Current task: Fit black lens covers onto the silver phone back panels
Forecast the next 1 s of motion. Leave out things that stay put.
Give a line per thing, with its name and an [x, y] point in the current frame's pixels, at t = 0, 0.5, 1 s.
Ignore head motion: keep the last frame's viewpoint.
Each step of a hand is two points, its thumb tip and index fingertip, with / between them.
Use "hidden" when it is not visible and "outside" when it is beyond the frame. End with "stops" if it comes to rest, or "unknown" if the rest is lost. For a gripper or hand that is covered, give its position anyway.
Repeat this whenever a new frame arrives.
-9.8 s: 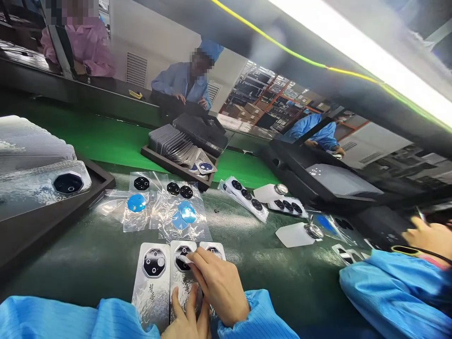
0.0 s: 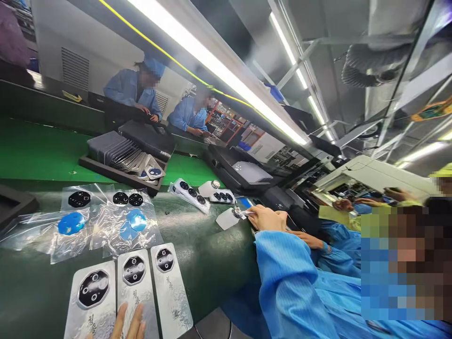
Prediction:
right hand: [249, 212]/[248, 214] [248, 209]/[246, 213] [188, 263]/[181, 265]

